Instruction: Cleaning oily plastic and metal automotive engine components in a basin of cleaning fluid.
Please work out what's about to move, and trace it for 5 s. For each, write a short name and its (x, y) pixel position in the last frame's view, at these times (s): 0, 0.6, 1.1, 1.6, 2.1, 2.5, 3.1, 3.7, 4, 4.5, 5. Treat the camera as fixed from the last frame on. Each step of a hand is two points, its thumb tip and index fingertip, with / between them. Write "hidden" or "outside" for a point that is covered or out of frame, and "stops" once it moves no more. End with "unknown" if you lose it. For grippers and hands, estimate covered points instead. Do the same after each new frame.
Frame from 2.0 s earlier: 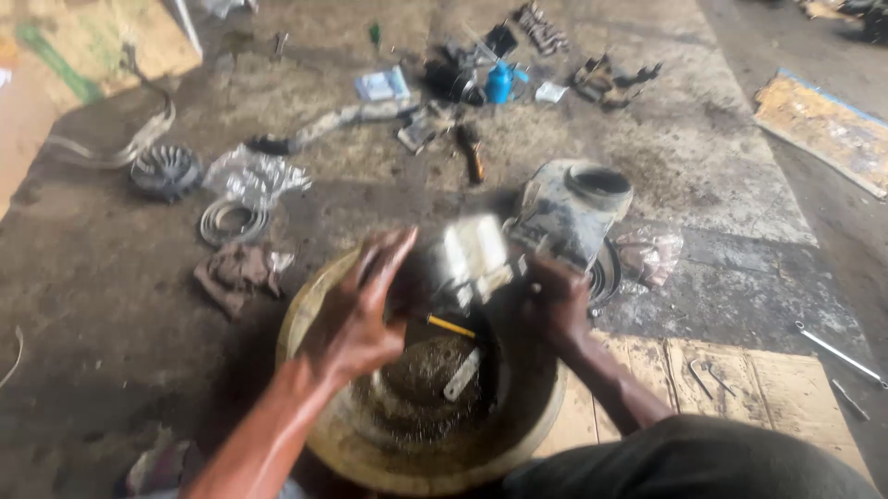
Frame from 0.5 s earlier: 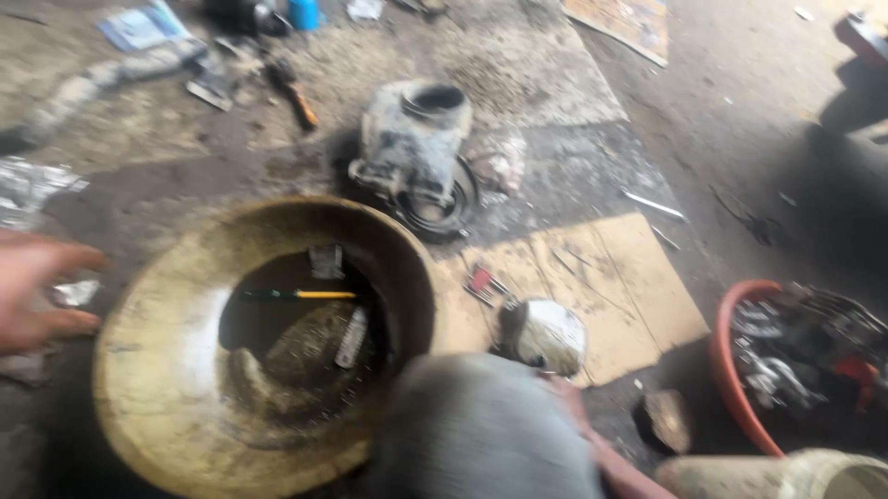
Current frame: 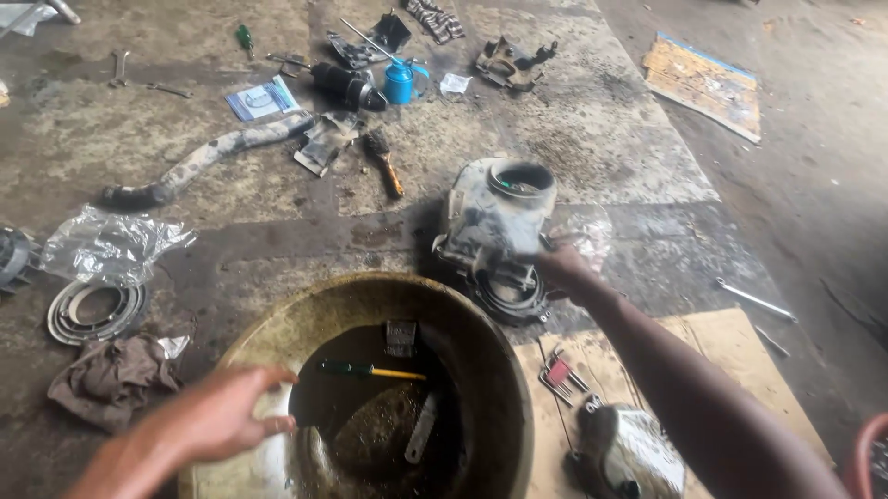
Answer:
black plastic fan shroud: (497, 215) (489, 186) (275, 273) outside (184, 481) (170, 471) (191, 443) (210, 433) (212, 435) (205, 433) (218, 438)
small scrubbing brush: (401, 337) (401, 337) (401, 337) (401, 337) (377, 346) (359, 347) (364, 368) (369, 389) (341, 430) hidden hidden
crumpled oily plastic wrap: hidden (491, 242) (482, 255) (470, 271) (452, 286) stops
left hand: (289, 427)/(287, 380) (274, 372)/(270, 351) (289, 356)/(231, 298) (169, 413)/(127, 430) (210, 407)/(174, 424) (184, 391)/(177, 403) (259, 341)/(243, 361) (245, 348)/(244, 358) (252, 350)/(239, 351) (240, 351)/(228, 360) (256, 345)/(234, 364)
right hand: (519, 264)/(534, 261) (525, 138)/(509, 143) (296, 131)/(279, 150) (401, 302)/(412, 310) (378, 358)/(382, 332) (366, 364)/(364, 331) (330, 456)/(326, 417) (375, 412)/(376, 392) (340, 462)/(347, 403) (313, 421)/(318, 398) (336, 426)/(330, 416)

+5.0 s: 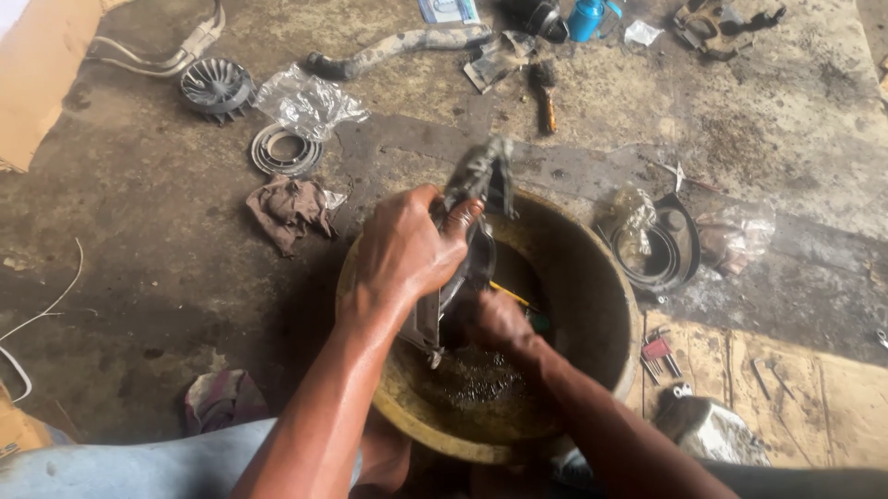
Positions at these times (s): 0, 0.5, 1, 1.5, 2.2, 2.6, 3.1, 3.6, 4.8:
black plastic fan shroud: (465, 256) (462, 253) (467, 255) (471, 253) (475, 251) (472, 254) (434, 251) (440, 265) (433, 261)
small scrubbing brush: hidden hidden hidden hidden hidden hidden (500, 270) hidden (399, 352)
left hand: (473, 202)/(437, 216) (457, 200)/(433, 213) (469, 209)/(440, 218) (472, 203)/(440, 215) (476, 209)/(449, 219) (478, 207)/(447, 211) (425, 242)/(405, 211) (381, 263)/(394, 209) (369, 316)/(370, 270)
right hand: (463, 311)/(459, 302) (454, 321)/(452, 307) (459, 306)/(462, 295) (461, 312)/(461, 307) (467, 310)/(473, 300) (455, 325)/(463, 317) (514, 280)/(518, 284) (426, 341)/(435, 333) (408, 336)/(404, 332)

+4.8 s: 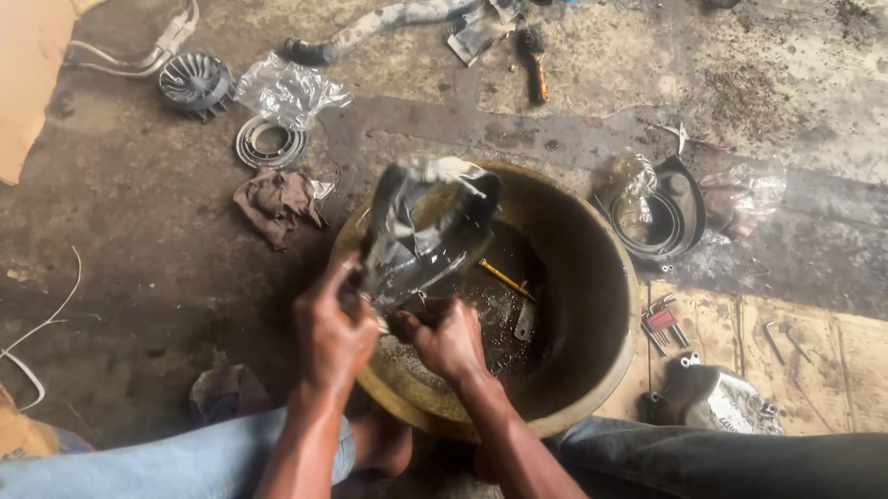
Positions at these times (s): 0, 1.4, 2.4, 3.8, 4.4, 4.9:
black plastic fan shroud: (427, 233) (421, 254) (417, 275) (423, 249) stops
small scrubbing brush: (402, 326) (401, 345) hidden hidden hidden hidden
left hand: (367, 292)/(364, 246) (405, 250)/(381, 212) (393, 253)/(378, 222) (405, 243)/(388, 218) stops
right hand: (413, 310)/(410, 306) (405, 334)/(398, 326) (406, 326)/(413, 315) (411, 296)/(417, 281) (411, 316)/(417, 319) (411, 304)/(416, 305)

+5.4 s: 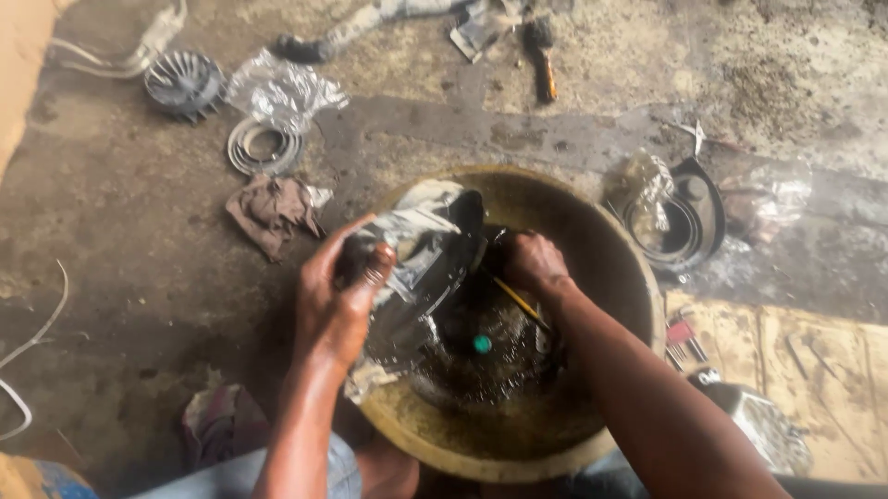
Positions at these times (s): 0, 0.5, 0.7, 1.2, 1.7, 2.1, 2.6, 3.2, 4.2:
black plastic fan shroud: (420, 270) (416, 269) (417, 275) (425, 273) (433, 257) stops
small scrubbing brush: (497, 252) (410, 324) (379, 376) (391, 376) (428, 352) (422, 365) (423, 363) (426, 345) (443, 329)
left hand: (390, 242)/(381, 216) (381, 241)/(371, 219) (375, 241)/(364, 220) (379, 253)/(369, 229) (395, 286)/(381, 240) (392, 284)/(374, 250) (391, 288)/(375, 259) (383, 290)/(371, 265) (384, 284)/(371, 242)
right hand: (529, 243)/(524, 244) (419, 314)/(415, 313) (394, 357)/(398, 339) (415, 354)/(415, 342) (446, 353)/(460, 346) (449, 350)/(458, 351) (433, 343)/(435, 348) (440, 339)/(458, 346) (464, 329)/(479, 309)

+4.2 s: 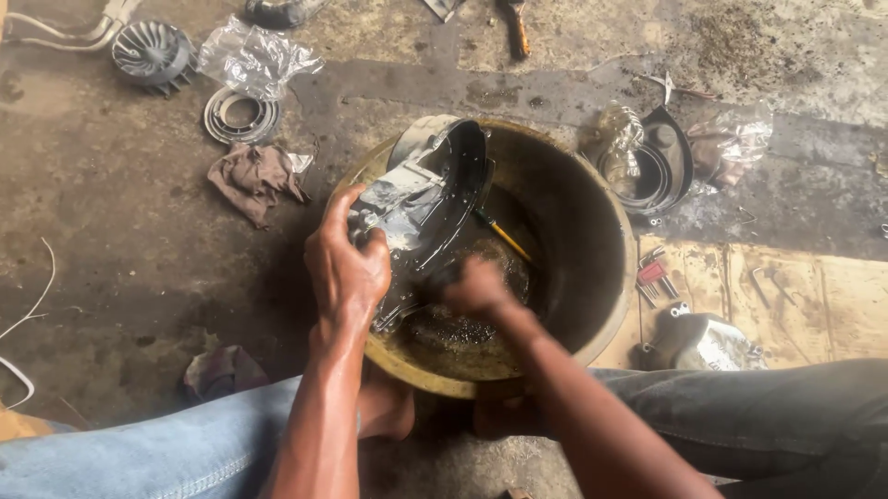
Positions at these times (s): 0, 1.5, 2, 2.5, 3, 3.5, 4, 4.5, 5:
black plastic fan shroud: (420, 208) (419, 204) (426, 202) (421, 198) (425, 205) (430, 205) (402, 138) (413, 158) (444, 164)
small scrubbing brush: (436, 284) (426, 291) (389, 312) (429, 291) (499, 250) (532, 246) (519, 188) (502, 208) (506, 204)
left hand: (375, 229)/(361, 190) (361, 239)/(356, 224) (371, 243)/(358, 228) (366, 236)/(361, 227) (385, 204)/(371, 221) (378, 204)/(369, 166) (399, 233)/(343, 180) (417, 194)/(338, 175) (400, 97)/(379, 79)
right hand: (455, 283)/(469, 263) (427, 312)/(419, 296) (408, 315)/(399, 301) (430, 295)/(437, 295) (500, 253)/(524, 250) (529, 244)/(557, 245) (522, 190)/(523, 185) (515, 210)/(512, 204) (527, 216)/(530, 208)

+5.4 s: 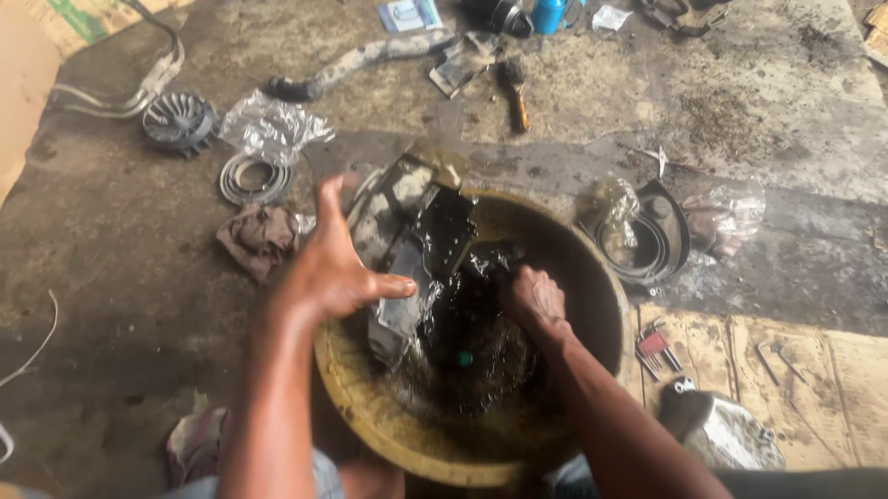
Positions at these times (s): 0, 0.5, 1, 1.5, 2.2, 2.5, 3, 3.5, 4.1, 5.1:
black plastic fan shroud: (413, 256) (398, 253) (404, 241) (401, 250) (402, 253) (404, 252) (394, 262) (391, 268) (392, 274) (393, 281)
small scrubbing brush: (497, 277) (422, 312) (425, 264) (425, 310) (439, 296) (440, 300) (443, 315) (447, 317) (428, 333) (424, 335)
left hand: (412, 272)/(345, 181) (432, 159)/(348, 113) (408, 190)/(382, 133) (399, 198)/(374, 147) (400, 201)/(374, 141) (394, 196)/(364, 139) (383, 192)/(357, 155) (368, 193)/(334, 161) (380, 194)/(341, 153) (385, 201)/(346, 174)
right hand: (500, 280)/(509, 288) (426, 313)/(427, 313) (445, 300)/(444, 261) (451, 311)/(442, 286) (444, 309)/(448, 322) (449, 317)/(451, 328) (444, 330)/(459, 335) (457, 325)/(470, 335) (437, 322)/(451, 335) (435, 334)/(444, 347)

